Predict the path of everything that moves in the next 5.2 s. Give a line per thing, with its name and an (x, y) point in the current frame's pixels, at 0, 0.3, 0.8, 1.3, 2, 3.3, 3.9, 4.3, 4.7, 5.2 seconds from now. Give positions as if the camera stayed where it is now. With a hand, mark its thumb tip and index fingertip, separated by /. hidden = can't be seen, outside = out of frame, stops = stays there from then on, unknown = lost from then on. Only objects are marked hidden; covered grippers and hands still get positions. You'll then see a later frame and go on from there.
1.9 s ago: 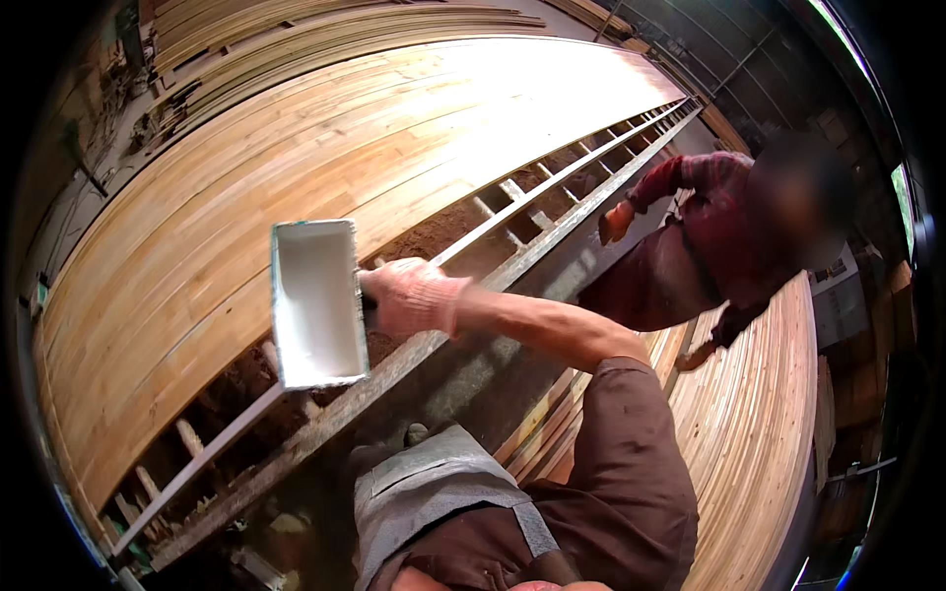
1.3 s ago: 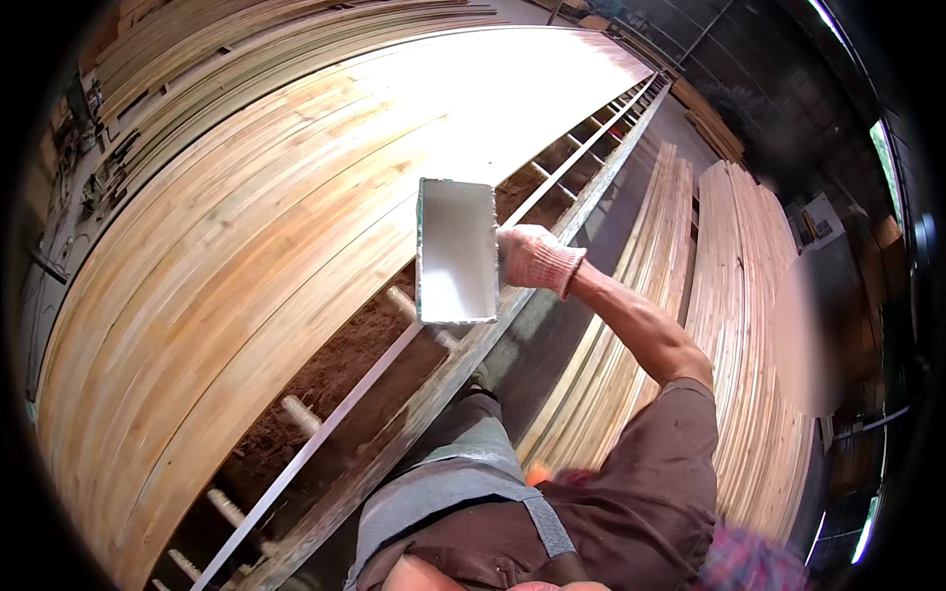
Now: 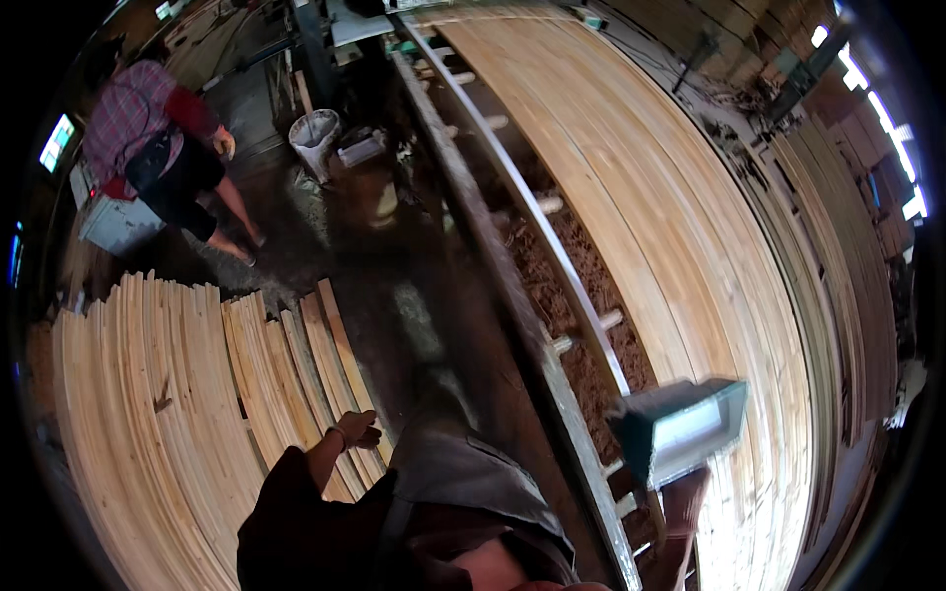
rectangular glue scoop with white interior: (684, 430) (464, 189) (361, 124) (354, 121) stops
long narrow wooden strip: (542, 225) (542, 225) (542, 225) (542, 225) (542, 225) (562, 225) (521, 164) (577, 200) stops
left hand: (375, 414)/(375, 424) (325, 381)/(332, 390) (319, 371)/(326, 374) (297, 345)/(301, 349) (300, 143)/(312, 156) (449, 79)/(446, 92) (488, 83)/(486, 98) (395, 98)/(392, 120) (313, 158)/(316, 172) (280, 189)/(281, 199)
right hand: (665, 462)/(667, 454) (508, 248)/(513, 241) (378, 161)/(387, 161) (368, 150)/(378, 150) (387, 130)/(394, 136) (560, 244)/(549, 248) (539, 249)/(549, 256) (499, 163)/(505, 181) (484, 142)/(495, 152) (402, 49)/(412, 44)

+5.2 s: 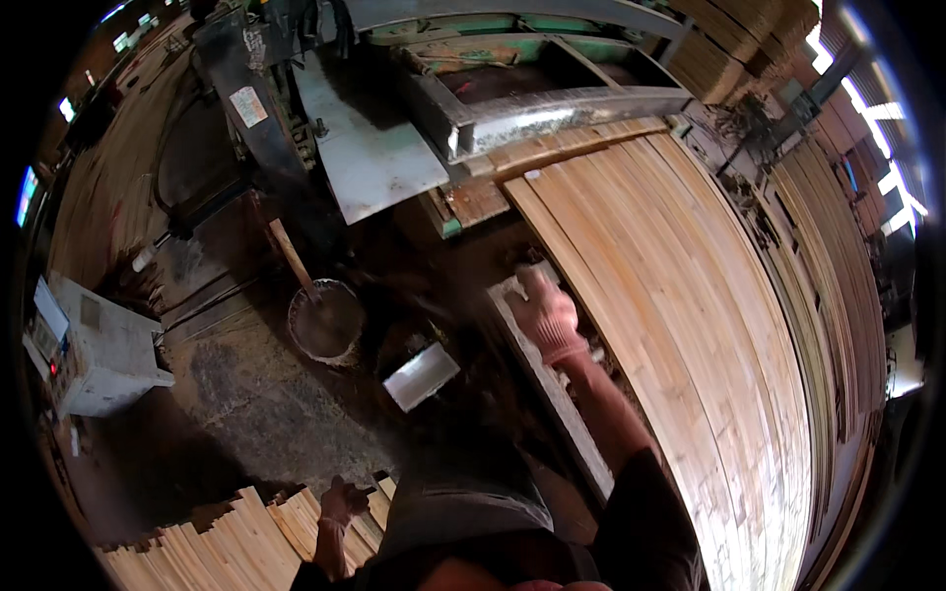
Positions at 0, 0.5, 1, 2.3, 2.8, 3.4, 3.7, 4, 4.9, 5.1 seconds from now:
left hand: (340, 473)/(350, 489) (383, 551)/(402, 555) (337, 505)/(351, 508) (358, 81)/(360, 32) (308, 477)/(305, 474) (189, 390)/(203, 393) (173, 426)/(188, 432) (157, 412)/(165, 415) (132, 231)/(133, 231) (139, 206)/(140, 207)
right hand: (516, 295)/(527, 273) (473, 195)/(487, 171) (464, 186)/(473, 184) (641, 426)/(649, 433) (632, 367)/(636, 377) (199, 324)/(203, 321) (130, 260)/(132, 257) (127, 249)/(131, 248) (160, 152)/(162, 156) (173, 138)/(178, 140)

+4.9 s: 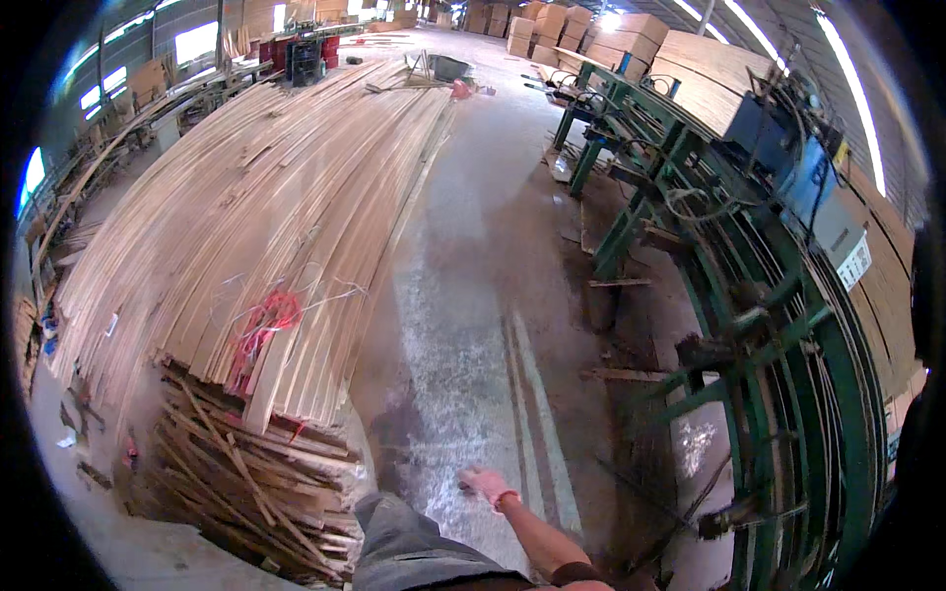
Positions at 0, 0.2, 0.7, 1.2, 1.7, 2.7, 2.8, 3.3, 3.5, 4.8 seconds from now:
left hand: (341, 553)/(345, 558) (342, 484)/(345, 490) (377, 243)/(380, 251) (403, 187)/(402, 193) (433, 138)/(432, 142) (456, 99)/(455, 101) (457, 98)/(456, 100) (500, 65)/(502, 66) (489, 82)/(488, 82) (534, 87)/(532, 88)
right hand: (464, 479)/(462, 482) (473, 425)/(475, 427) (504, 312)/(504, 313) (498, 199)/(499, 203) (497, 137)/(497, 139) (493, 79)/(494, 82) (494, 79)/(495, 82) (512, 71)/(513, 73) (520, 60)/(521, 60) (555, 67)/(555, 68)

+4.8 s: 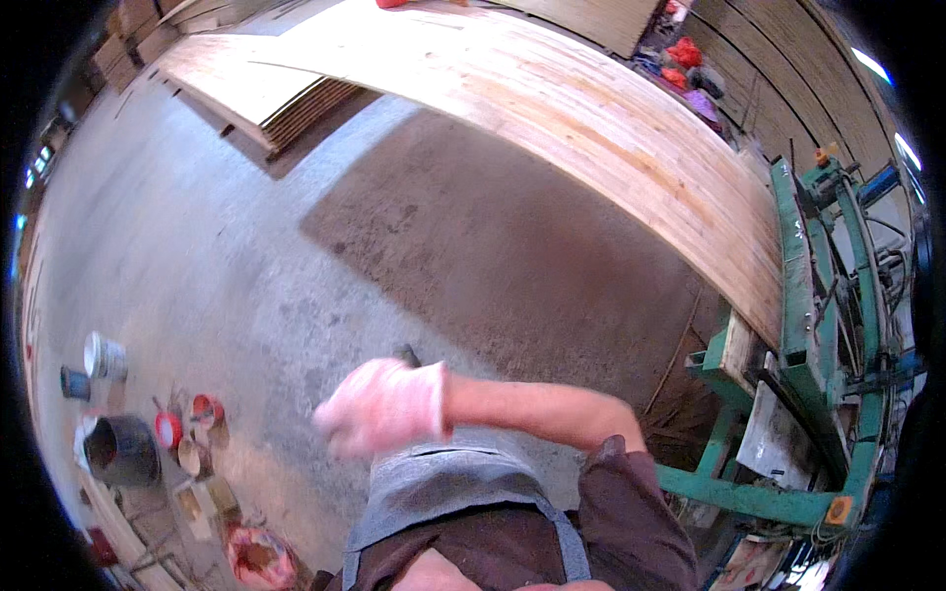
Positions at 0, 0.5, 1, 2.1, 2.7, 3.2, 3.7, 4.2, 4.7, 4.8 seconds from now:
large glued wooden panel: (569, 111) (569, 111) (598, 115) (572, 154) (586, 121) (564, 121) (527, 106) (371, 75) (376, 77) (384, 71)
left hand: (372, 465)/(375, 474) (411, 165)/(430, 182) (493, 126)/(499, 140) (409, 102)/(415, 118) (507, 142)/(515, 163) (402, 115)/(409, 123) (467, 146)/(476, 157) (381, 120)/(384, 129) (376, 110)/(377, 120) (378, 112)/(380, 121)
right hand: (370, 441)/(369, 418) (648, 384)/(650, 380) (718, 295)/(706, 303) (677, 277)/(663, 275) (627, 222)/(616, 226) (678, 253)/(669, 255) (587, 221)/(574, 220) (520, 235)/(516, 240) (514, 198)/(508, 204) (521, 193)/(515, 200)

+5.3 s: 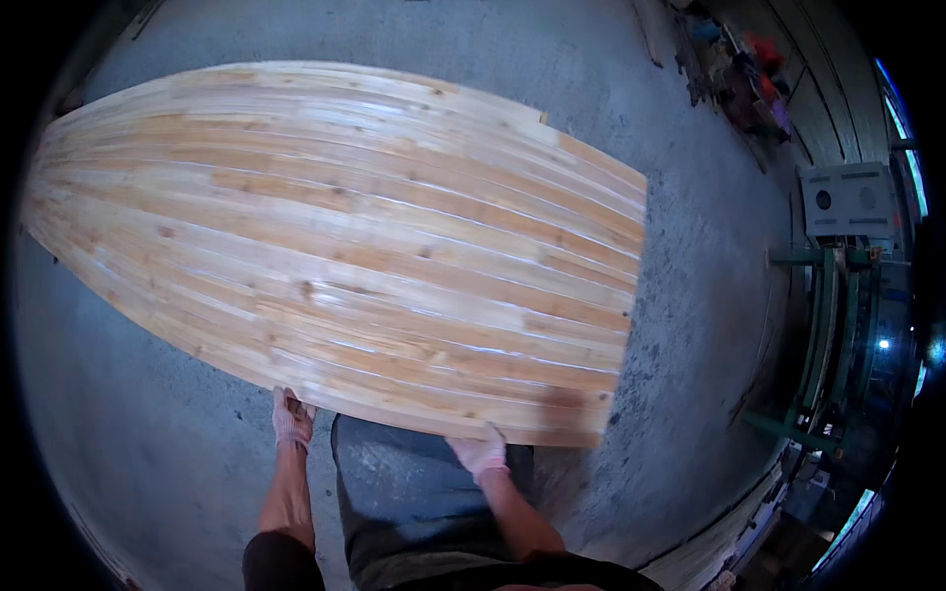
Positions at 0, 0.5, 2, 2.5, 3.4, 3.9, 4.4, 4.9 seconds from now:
large glued wooden panel: (288, 222) (343, 217) (320, 226) (329, 246) (304, 233) (296, 233) (296, 238) (295, 243)
left hand: (280, 386)/(295, 384) (402, 407)/(410, 419) (417, 381)/(424, 374) (414, 380)/(426, 379) (420, 381)/(437, 385) (422, 380)/(430, 379) (424, 393)/(434, 391) (427, 388)/(433, 388)
right hand: (488, 417)/(466, 411) (526, 426)/(513, 435) (521, 401)/(521, 412) (523, 395)/(524, 411) (522, 396)/(524, 405) (521, 394)/(520, 402) (528, 407)/(526, 418) (527, 401)/(522, 408)

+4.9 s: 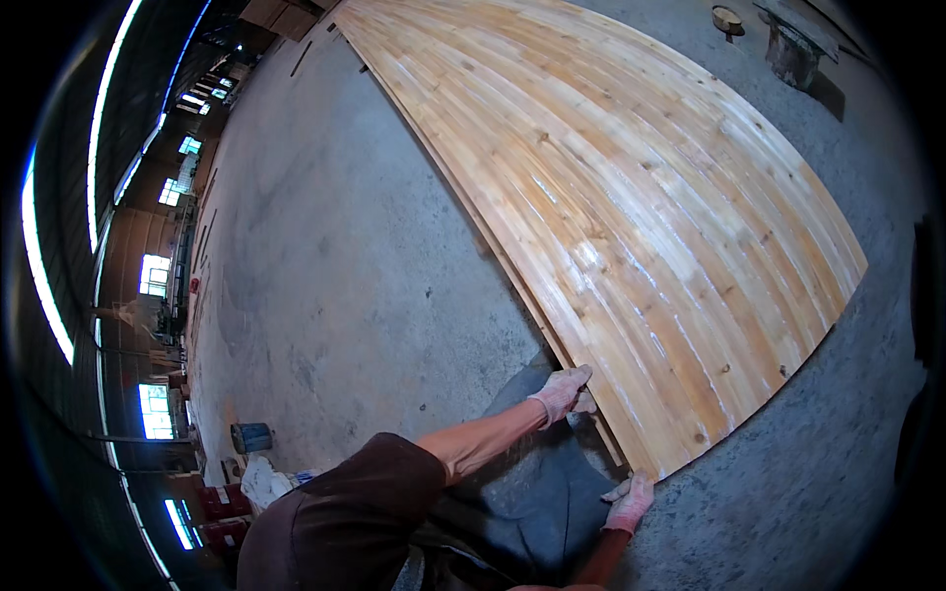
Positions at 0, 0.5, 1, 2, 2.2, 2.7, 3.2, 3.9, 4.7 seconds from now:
large glued wooden panel: (591, 170) (601, 165) (604, 214) (603, 225) (607, 227) (609, 221) (613, 208) (629, 186) (635, 207)
left hand: (590, 369)/(593, 378) (585, 370)/(593, 380) (578, 393)/(577, 405) (531, 425)/(532, 415) (530, 414)/(531, 406) (539, 414)/(540, 405) (545, 418)/(545, 410) (550, 409)/(549, 403) (536, 503)/(534, 508)
right hand: (644, 471)/(632, 475) (636, 476)/(624, 478) (625, 476)/(619, 476) (636, 464)/(638, 467) (634, 467)/(641, 471) (632, 465)/(638, 470) (630, 465)/(637, 471) (631, 466)/(630, 474) (778, 385)/(773, 384)

